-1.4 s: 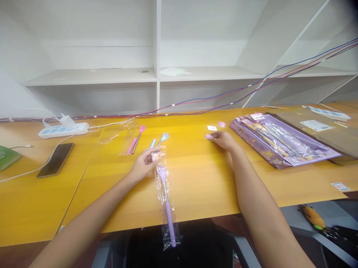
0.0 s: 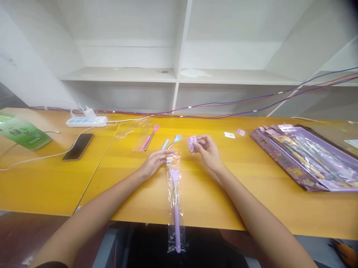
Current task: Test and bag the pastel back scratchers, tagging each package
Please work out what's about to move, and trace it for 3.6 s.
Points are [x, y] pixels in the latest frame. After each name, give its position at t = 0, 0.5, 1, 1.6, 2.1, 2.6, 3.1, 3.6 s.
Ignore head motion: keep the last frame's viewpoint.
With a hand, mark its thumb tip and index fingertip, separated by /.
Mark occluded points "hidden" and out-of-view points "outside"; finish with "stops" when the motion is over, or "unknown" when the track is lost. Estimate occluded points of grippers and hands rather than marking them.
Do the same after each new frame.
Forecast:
small purple paper tag: [192, 143] [181, 149] [177, 153] [175, 157] [175, 159] [175, 159] stops
left hand: [168, 156]/[175, 153] [162, 152]/[174, 151] [162, 152]/[174, 151] [162, 153]/[175, 152] [164, 153]/[178, 152] [165, 154]/[178, 151] [167, 155]/[177, 150] [175, 161]/[175, 146]
right hand: [194, 143]/[198, 141] [185, 148]/[188, 149] [183, 152]/[185, 152] [182, 154]/[181, 154] [181, 156]/[179, 156] [182, 156]/[178, 155] [182, 158]/[177, 157] [178, 160]/[176, 149]

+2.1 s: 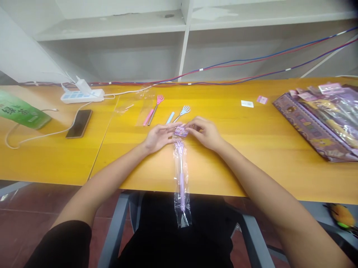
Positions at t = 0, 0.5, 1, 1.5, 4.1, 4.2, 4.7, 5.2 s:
blue telescopic back scratcher: [179, 116] [179, 116] [179, 116] [179, 116] [179, 116] [179, 116] [177, 112] [177, 124]
light blue handle grip: [170, 118] [170, 118] [170, 118] [170, 118] [170, 118] [170, 118] [168, 116] [160, 123]
left hand: [168, 126]/[183, 124] [169, 127]/[183, 123] [170, 129]/[182, 122] [180, 135]/[180, 118] [162, 126]/[167, 126] [154, 121]/[159, 120] [165, 125]/[168, 126] [157, 127]/[161, 126]
right hand: [186, 129]/[184, 129] [188, 128]/[183, 128] [187, 131]/[182, 130] [183, 133]/[181, 121] outside [326, 89]/[319, 86] [179, 127]/[171, 120] [184, 124]/[176, 122]

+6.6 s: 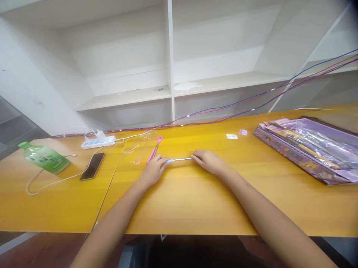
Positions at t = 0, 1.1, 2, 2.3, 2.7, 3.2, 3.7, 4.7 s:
blue telescopic back scratcher: [182, 159] [183, 158] [182, 161] [182, 165] [181, 167] [176, 167] [177, 149] [196, 130]
light blue handle grip: [168, 161] [165, 161] [166, 164] [169, 167] [171, 169] [152, 168] [122, 151] [104, 132]
left hand: [168, 163]/[172, 160] [166, 162]/[168, 161] [168, 166]/[170, 165] [171, 168]/[173, 168] [174, 171]/[175, 170] [173, 170]/[174, 171] [143, 152]/[143, 155] [128, 132]/[130, 135]
right hand: [192, 156]/[194, 162] [192, 156]/[199, 160] [192, 161]/[195, 164] [188, 165]/[190, 168] [184, 168]/[186, 171] [178, 169]/[183, 170] [213, 148]/[215, 152] [262, 127]/[267, 132]

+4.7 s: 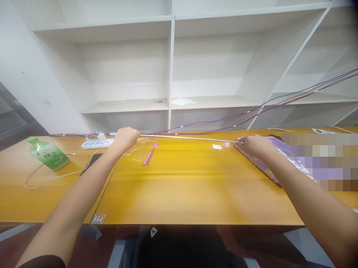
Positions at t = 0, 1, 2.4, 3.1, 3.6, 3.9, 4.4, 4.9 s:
blue telescopic back scratcher: [187, 138] [176, 154] [180, 153] [174, 149] [177, 148] [182, 158] [184, 160] [181, 161]
light blue handle grip: [114, 134] [150, 154] [126, 153] [149, 150] [126, 153] [111, 154] [113, 157] [110, 162]
left hand: [131, 136]/[133, 138] [167, 155]/[167, 158] [149, 155]/[147, 156] [166, 151]/[167, 153] unknown
right hand: [238, 141]/[242, 145] [177, 153]/[182, 157] [204, 152]/[207, 156] [175, 148]/[180, 152] [200, 151]/[203, 154] [230, 160]/[237, 166] [231, 162]/[238, 167] [225, 159]/[232, 165]

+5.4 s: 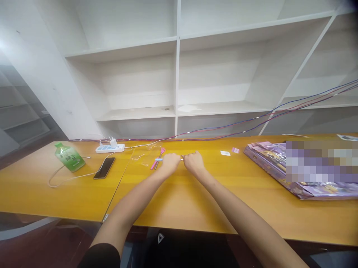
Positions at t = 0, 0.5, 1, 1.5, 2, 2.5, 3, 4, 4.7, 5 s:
blue telescopic back scratcher: [182, 158] [192, 170] [183, 161] [198, 160] [196, 161] [188, 164] [186, 168] [206, 170] [192, 165] [194, 164]
light blue handle grip: [159, 159] [186, 176] [181, 168] [198, 169] [197, 170] [192, 170] [192, 176] [221, 168] [204, 163] [207, 164]
clear plastic sleeve: hidden hidden hidden [141, 156] [142, 155] [180, 155] [176, 155] [171, 165] [164, 162] [163, 158]
left hand: [176, 160]/[176, 162] [185, 182]/[186, 175] [181, 175]/[183, 177] [154, 162]/[152, 158] [148, 163]/[149, 162] [177, 174]/[181, 172] [181, 180]/[183, 170] [173, 169]/[172, 164] [171, 164]/[169, 161] [169, 162]/[170, 163]
right hand: [183, 155]/[186, 162] [193, 163]/[194, 163] [185, 164]/[183, 158] [191, 161]/[194, 162] [190, 160]/[193, 163] [182, 164]/[182, 161] [181, 167]/[176, 165] [198, 163]/[192, 170] [186, 162]/[182, 167] [188, 160]/[185, 164]

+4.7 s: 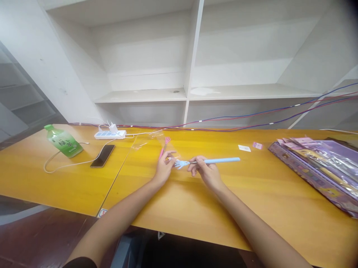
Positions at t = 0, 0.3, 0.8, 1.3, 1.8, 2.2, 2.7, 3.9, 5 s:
blue telescopic back scratcher: [205, 162] [207, 160] [210, 159] [208, 161] [207, 160] [207, 159] [203, 160] [197, 164] [174, 159]
light blue handle grip: [223, 160] [226, 161] [228, 163] [227, 166] [225, 165] [225, 163] [218, 166] [212, 168] [187, 165]
clear plastic sleeve: [169, 154] [169, 150] [163, 151] [160, 148] [160, 150] [159, 150] [158, 148] [152, 150] [153, 148]
right hand: [198, 157]/[192, 162] [200, 154]/[196, 159] [202, 154]/[197, 157] [201, 155]/[195, 157] [201, 155]/[195, 156] [202, 155]/[197, 155] [198, 157]/[197, 158] [192, 160]/[192, 163] [184, 167]/[185, 165]

